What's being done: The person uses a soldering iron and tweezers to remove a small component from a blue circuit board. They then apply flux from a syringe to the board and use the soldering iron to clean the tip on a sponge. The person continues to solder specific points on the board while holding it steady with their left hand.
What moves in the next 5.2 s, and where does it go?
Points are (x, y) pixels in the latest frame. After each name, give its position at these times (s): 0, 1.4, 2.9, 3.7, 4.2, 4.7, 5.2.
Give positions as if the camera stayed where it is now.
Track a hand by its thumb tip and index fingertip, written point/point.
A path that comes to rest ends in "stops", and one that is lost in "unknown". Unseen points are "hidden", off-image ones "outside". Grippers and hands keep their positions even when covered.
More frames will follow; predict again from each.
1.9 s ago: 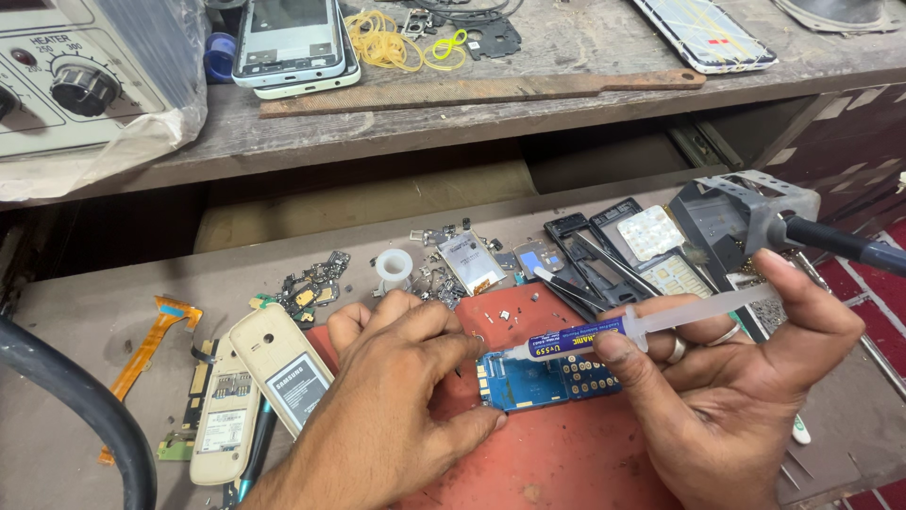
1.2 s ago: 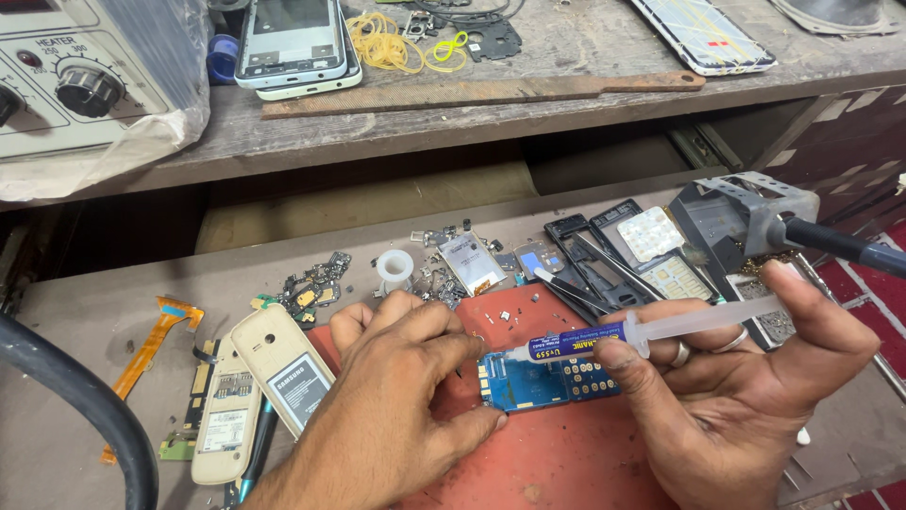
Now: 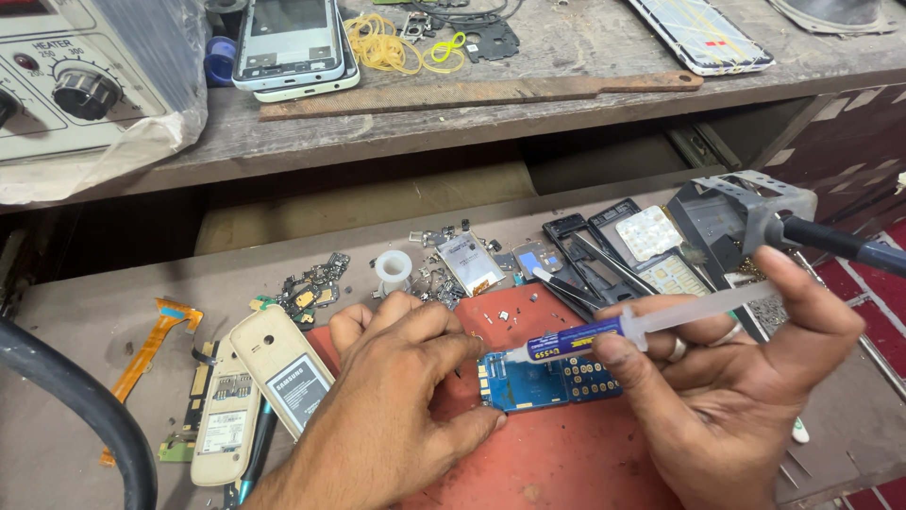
flux syringe with blue label: (631, 329) (641, 332) (645, 344) (642, 335) (645, 343) stops
right hand: (616, 343)/(751, 274) (628, 342)/(766, 279) (633, 358)/(775, 292) (627, 350)/(763, 287) (629, 350)/(776, 284) (631, 347)/(764, 286) (629, 350)/(774, 289)

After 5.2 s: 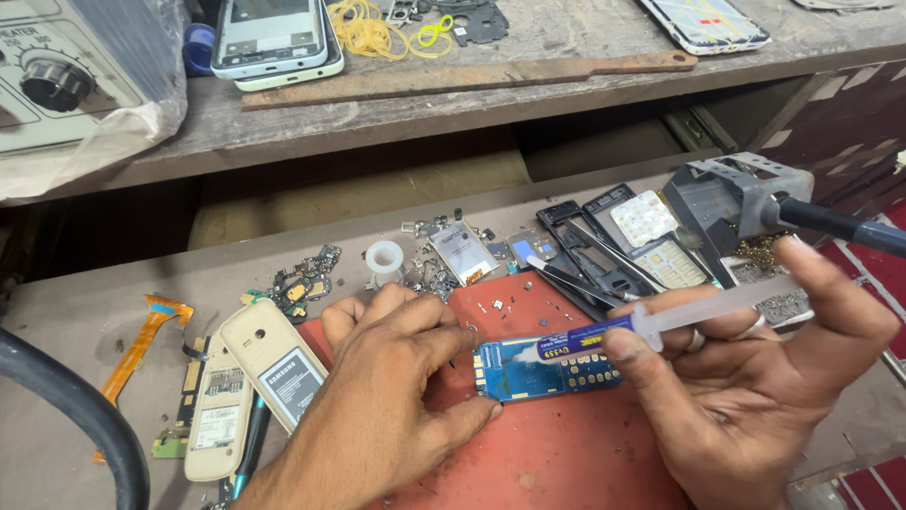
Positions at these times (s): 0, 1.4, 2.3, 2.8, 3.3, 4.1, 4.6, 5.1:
flux syringe with blue label: (646, 326) (694, 317) (695, 320) (696, 325) (701, 333) (755, 302) (729, 246) (680, 250)
right hand: (626, 333)/(776, 267) (688, 323)/(851, 252) (688, 330)/(861, 274) (688, 334)/(863, 267) (697, 350)/(867, 274) (739, 311)/(759, 285) (730, 241)/(794, 281) (682, 257)/(708, 255)

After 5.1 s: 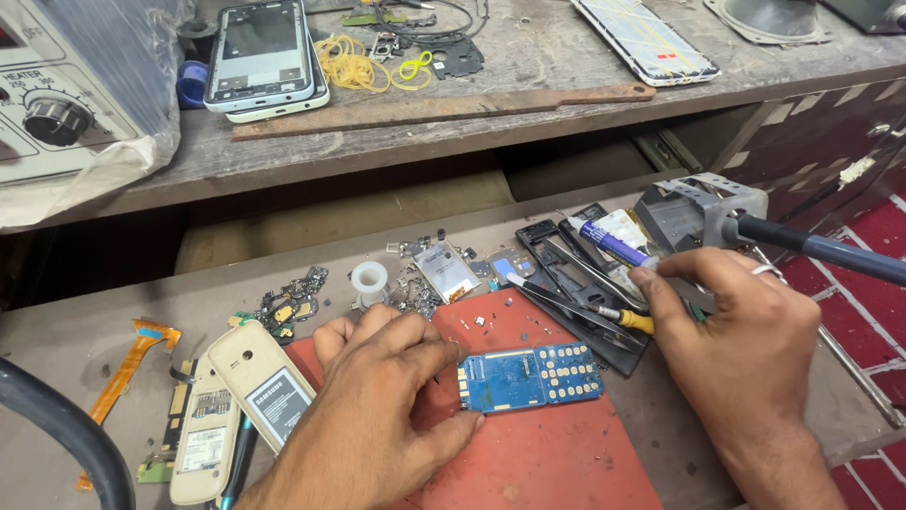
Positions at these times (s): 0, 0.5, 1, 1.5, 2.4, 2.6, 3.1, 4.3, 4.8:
flux syringe with blue label: (650, 265) (632, 275) stops
blue-grey soldering iron: (806, 244) (806, 244) (806, 244) (890, 252) (845, 307) (846, 309) (847, 323) (852, 318) outside
left hand: (472, 428)/(465, 370) (468, 430)/(461, 364) (579, 294)/(581, 248) (729, 201)/(718, 191) (722, 219)/(714, 201) stops
right hand: (648, 272)/(672, 270) (706, 284)/(728, 296) (775, 250)/(825, 204) (867, 237)/(870, 214) (802, 285)/(796, 262) (806, 283)/(790, 268) (814, 288)/(806, 271) (810, 277)/(804, 261) outside/(875, 298)

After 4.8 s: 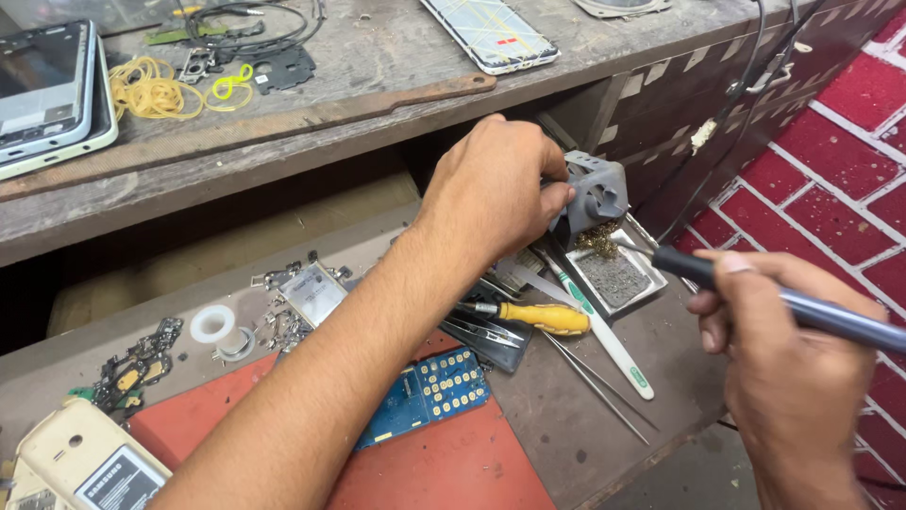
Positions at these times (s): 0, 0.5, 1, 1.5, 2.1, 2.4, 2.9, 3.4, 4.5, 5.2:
blue-grey soldering iron: (757, 292) (702, 300) (556, 327) (560, 329) (560, 335) (558, 337) (559, 338) (556, 340) (557, 336) (583, 326)
white solder wire spool: (224, 333) (224, 333) (224, 333) (278, 316) (381, 323) (377, 324) (375, 326) (380, 326) (206, 326) hidden
small silver-backed LCD screen: (314, 295) (314, 295) (314, 295) (314, 295) (314, 295) (314, 295) (314, 295) (314, 295) (314, 295) (331, 310)
left hand: (567, 195)/(564, 179) (428, 176)/(439, 140) (234, 363)/(212, 283) (277, 357)/(277, 281) (364, 365)/(371, 316) (361, 362)/(366, 318) (358, 359)/(367, 315) (368, 364)/(366, 319) (214, 356)/(200, 299) (297, 309)/(339, 282)
right hand: (735, 266)/(709, 259) (740, 267)/(648, 272) (532, 330)/(517, 300) (550, 323)/(521, 315) (546, 327)/(517, 324) (544, 330)/(516, 324) (543, 333)/(515, 327) (538, 333)/(510, 326) (540, 329)/(515, 319) (572, 316)/(543, 302)

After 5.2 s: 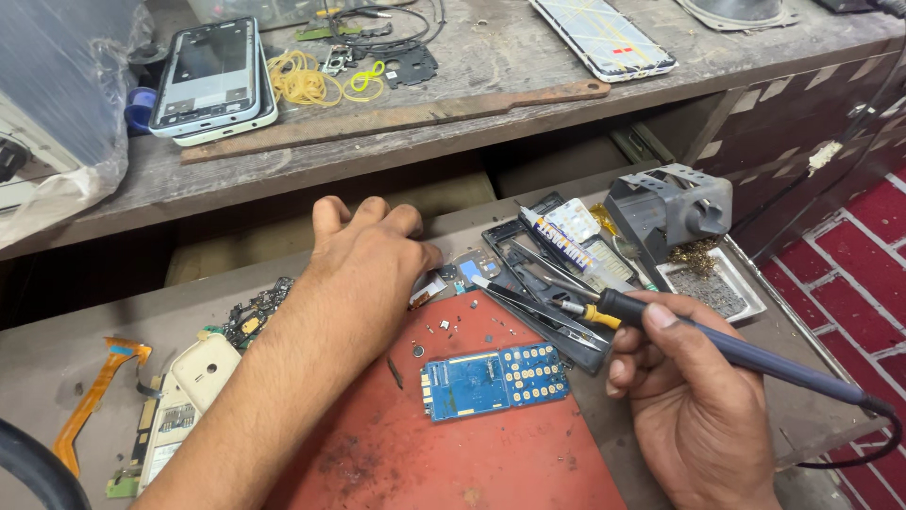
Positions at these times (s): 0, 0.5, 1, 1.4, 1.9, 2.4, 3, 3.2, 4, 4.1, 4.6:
blue-grey soldering iron: (679, 329) (675, 328) (675, 328) (678, 328) (682, 328) (680, 327) (676, 329) (673, 331) (666, 335) (665, 335) (655, 342)
small silver-backed LCD screen: (423, 288) (412, 285) (464, 322) hidden hidden hidden (442, 334) (435, 315) (393, 275) (392, 275) (396, 304)
blue circuit board: (495, 381) (495, 381) (495, 381) (502, 379) (468, 373) (476, 375) (459, 366) stops
left hand: (401, 280)/(438, 261) (396, 274)/(415, 254) (456, 340)/(457, 305) (472, 413)/(492, 350) (459, 391)/(477, 380) (496, 413)/(441, 323) (449, 397)/(429, 339) (456, 373)/(426, 315) (411, 295)/(392, 259) (406, 304)/(392, 260) (423, 323)/(438, 279)

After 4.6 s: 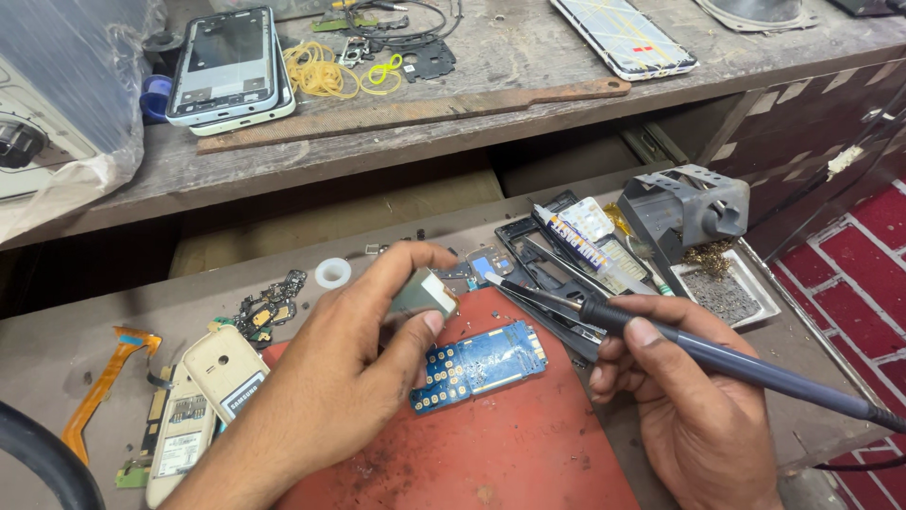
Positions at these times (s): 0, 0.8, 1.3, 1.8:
small silver-backed LCD screen: (419, 296) (453, 354) (452, 372) (436, 369)
left hand: (440, 317)/(456, 272) (465, 365)/(465, 345) (452, 393)/(462, 359) (453, 413)/(461, 371)

